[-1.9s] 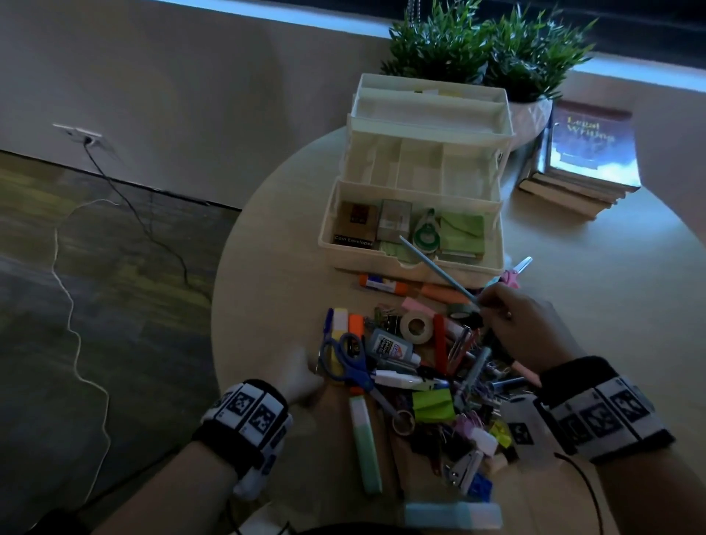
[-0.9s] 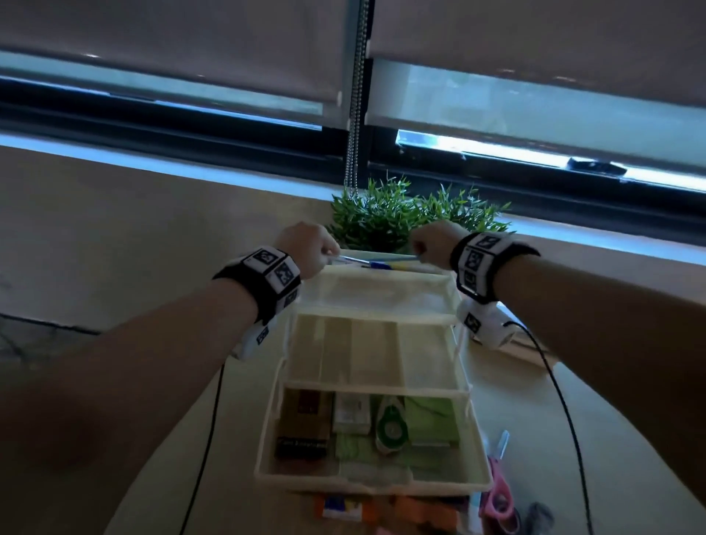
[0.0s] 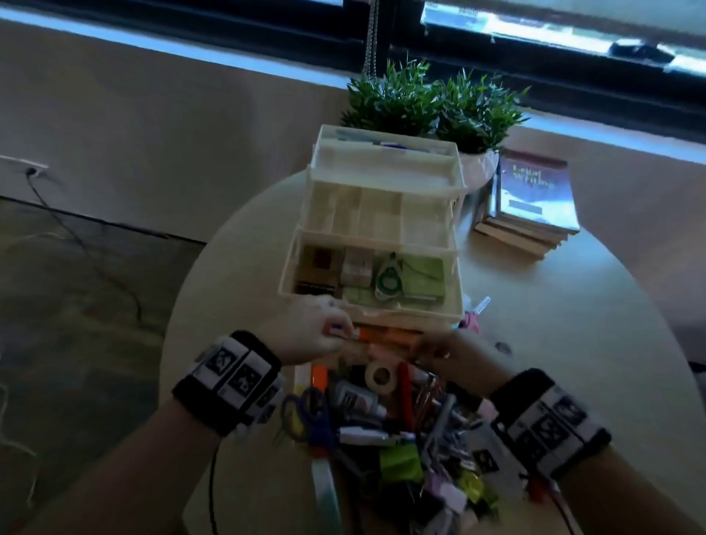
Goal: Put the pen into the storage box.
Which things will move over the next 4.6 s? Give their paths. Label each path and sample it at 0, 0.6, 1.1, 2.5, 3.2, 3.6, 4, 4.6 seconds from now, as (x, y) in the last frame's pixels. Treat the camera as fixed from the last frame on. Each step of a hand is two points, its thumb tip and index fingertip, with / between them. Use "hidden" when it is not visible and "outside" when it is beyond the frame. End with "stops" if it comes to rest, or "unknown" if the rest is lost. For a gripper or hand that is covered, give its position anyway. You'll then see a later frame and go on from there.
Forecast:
clear pen with black cap: hidden hidden hidden hidden (361, 438) (369, 217) (356, 128) (361, 140)
black ballpoint pen: hidden hidden hidden (403, 404) (512, 370) (467, 196) (415, 123) (399, 140)
glue bottle with orange cap: (360, 402) (368, 404) (295, 349) (283, 352) stops
white correction pen: (370, 437) (370, 437) (370, 437) (391, 412) (385, 421) stops
left hand: (346, 339)/(352, 333) (354, 411)/(353, 386) (290, 364)/(285, 342) (353, 447)/(345, 446) (348, 396)/(354, 399) (329, 202)/(334, 196) (327, 120)/(329, 123) (358, 185)/(359, 170)
right hand: (419, 356)/(407, 365) (399, 422)/(397, 410) (471, 420)/(470, 419) (396, 394)/(405, 399) (503, 367)/(506, 364) (474, 202)/(462, 200) (427, 125)/(420, 125) (471, 187)/(449, 183)

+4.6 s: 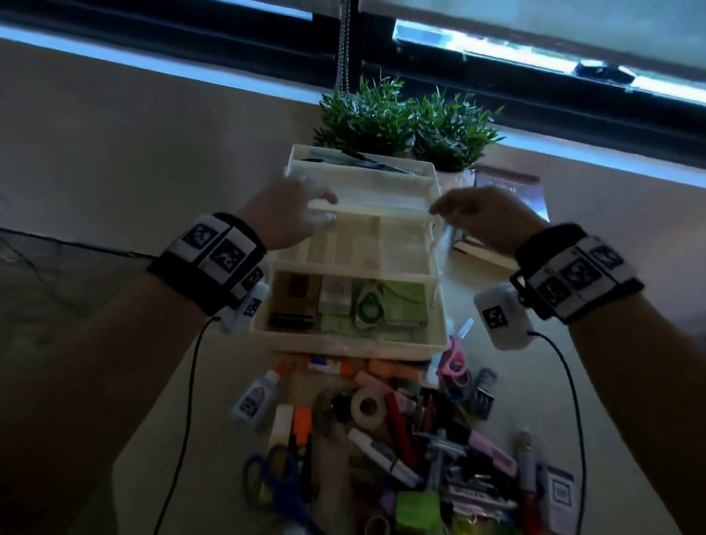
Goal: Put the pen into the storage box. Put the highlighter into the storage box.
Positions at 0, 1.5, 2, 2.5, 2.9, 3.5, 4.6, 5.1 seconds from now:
pink highlighter with black cap: (489, 450) (493, 419) (419, 247) (389, 245) stops
red stapler: (400, 428) (408, 409) (330, 352) (287, 284) (311, 317) (308, 313) (291, 312) (291, 312)
small purple and white ink box: (559, 499) (559, 499) hidden hidden hidden (553, 481) (559, 504) (557, 502)
left hand: (333, 214)/(333, 197) (420, 435)/(398, 409) (345, 394)/(333, 355) (282, 308)/(290, 295) (291, 318)/(294, 309) (310, 319)/(316, 304) (382, 412)/(391, 385) (487, 430)/(486, 403)
right hand: (450, 214)/(428, 209) (516, 431)/(518, 430) (438, 254)/(428, 243) (398, 267)/(394, 248) (487, 396)/(478, 387) (525, 494)/(547, 464) (543, 516)/(551, 504) (540, 514)/(549, 503)

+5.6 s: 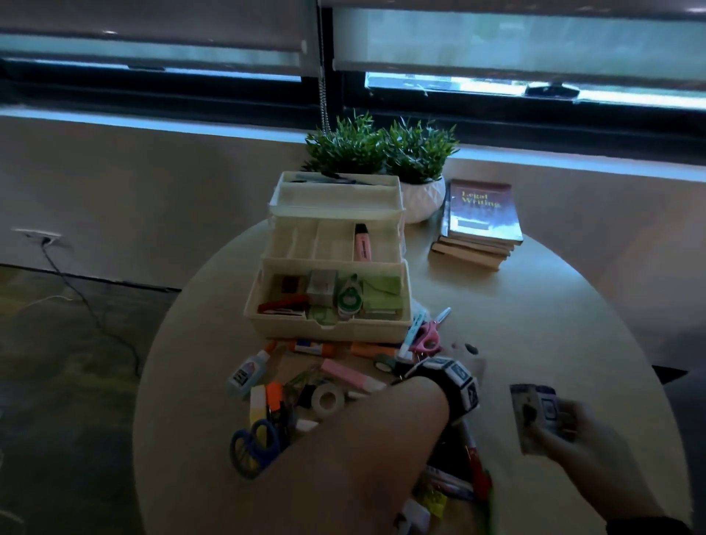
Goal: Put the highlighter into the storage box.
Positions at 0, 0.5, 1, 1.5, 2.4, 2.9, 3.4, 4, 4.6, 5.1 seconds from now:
small purple and white ink box: (536, 415) (385, 295) (281, 279) stops
grey self-inking stamp: (469, 353) (321, 298) (223, 294) (237, 292) (246, 293) hidden hidden (297, 280) stops
left hand: (473, 382)/(469, 365) (331, 304)/(335, 303) (224, 290)/(230, 283) (239, 291)/(239, 281) (245, 292)/(249, 282) unknown
right hand: (523, 426)/(538, 411) (389, 313)/(391, 295) (297, 285)/(289, 277) (282, 304)/(275, 283) (282, 296)/(287, 299) unknown

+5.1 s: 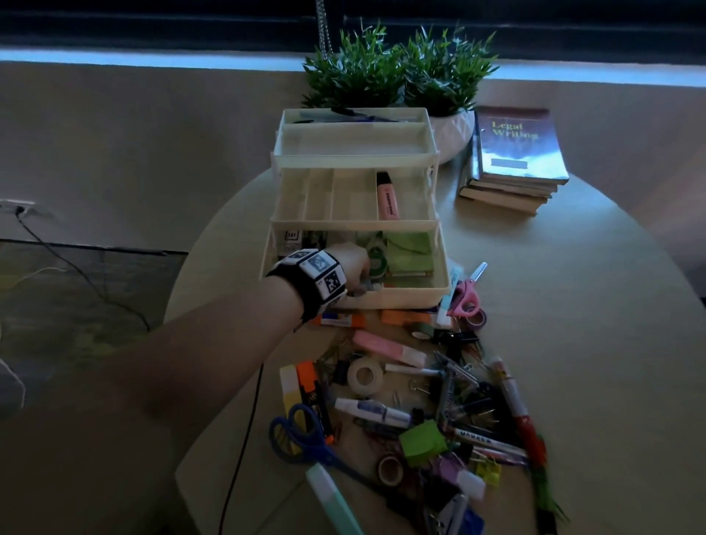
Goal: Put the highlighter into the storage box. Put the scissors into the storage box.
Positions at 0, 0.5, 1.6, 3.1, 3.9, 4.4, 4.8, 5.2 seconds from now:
blue scissors: (309, 443) (309, 443) hidden (352, 276) stops
white tape roll: (365, 376) (365, 376) (365, 376) hidden (340, 311) (302, 251) (336, 185) (343, 185)
pink scissors: (467, 297) (467, 297) (467, 297) (467, 297) (498, 261) (406, 276) (401, 275) (408, 276)

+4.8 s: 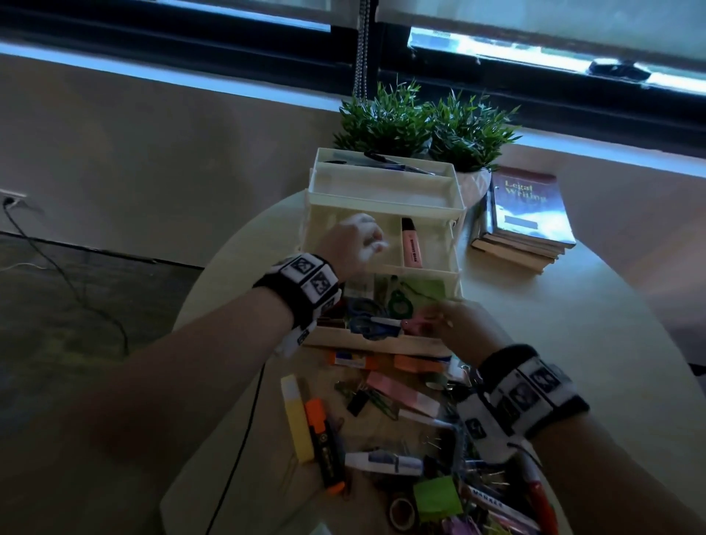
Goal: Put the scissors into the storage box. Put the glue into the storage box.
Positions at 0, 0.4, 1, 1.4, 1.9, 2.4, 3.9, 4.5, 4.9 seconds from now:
orange and black highlighter: (325, 445) (325, 445) (325, 445) (335, 464) (383, 336) (432, 240) (428, 247) stops
pastel pink highlighter: (403, 394) (403, 394) (403, 394) (398, 395) (448, 300) (449, 251) (443, 247) stops
red and white marker: (535, 485) (535, 485) (535, 485) (535, 485) (535, 485) (535, 485) (570, 470) (663, 524) (619, 483)
white correction pen: (383, 462) (383, 462) (383, 462) (383, 462) (383, 462) (383, 462) (345, 439) (349, 440) (353, 438)
lime green sharpener: (437, 497) (437, 497) (437, 497) (437, 497) (437, 497) (437, 497) (437, 497) (387, 471) (367, 455)
pastel yellow highlighter: (297, 418) (297, 418) (297, 418) (294, 396) hidden hidden (282, 418) stops
left hand: (379, 242)/(377, 239) (364, 242)/(364, 239) (355, 366)/(358, 362) (335, 416)/(323, 400) (399, 334)/(384, 304) (442, 255)/(438, 241) (390, 471)/(390, 450) (385, 463)/(385, 450) (357, 446)/(355, 423)
right hand: (431, 318)/(422, 314) (464, 409)/(457, 403) (438, 400)/(424, 387) (424, 411)/(425, 402) (467, 325)/(466, 336) (447, 252)/(454, 259) (528, 470)/(519, 447) (566, 486)/(563, 457) (609, 460)/(623, 467)

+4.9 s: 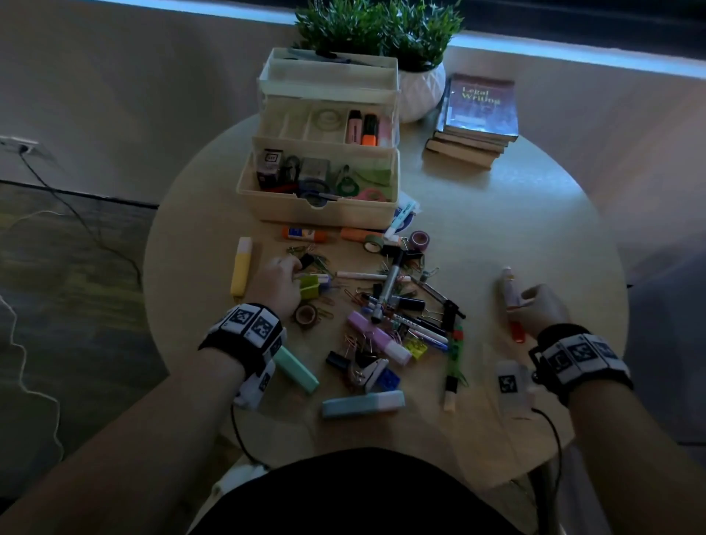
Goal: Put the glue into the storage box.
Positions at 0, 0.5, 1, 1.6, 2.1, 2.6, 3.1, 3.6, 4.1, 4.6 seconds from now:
red and white marker: (512, 304) (431, 274) (433, 219) (385, 163) (385, 174) (386, 183) stops
grey marker with black cap: (387, 287) (389, 280) (381, 230) (332, 170) (374, 178) stops
left hand: (298, 277)/(299, 265) (388, 306)/(370, 307) (353, 258)/(347, 263) (314, 177)/(305, 189) (374, 194)/(367, 198) (372, 204)/(374, 208) (370, 234)/(375, 226) (362, 354)/(362, 330) (349, 331)/(353, 328) (282, 294)/(289, 294)
right hand: (507, 290)/(524, 301) (433, 287)/(439, 279) (436, 233)/(441, 220) (375, 165)/(384, 174) (385, 187)/(383, 180) (432, 244)/(427, 246) (429, 297)/(430, 286) (385, 337)/(374, 325) (407, 317)/(402, 317) (420, 296)/(416, 290)

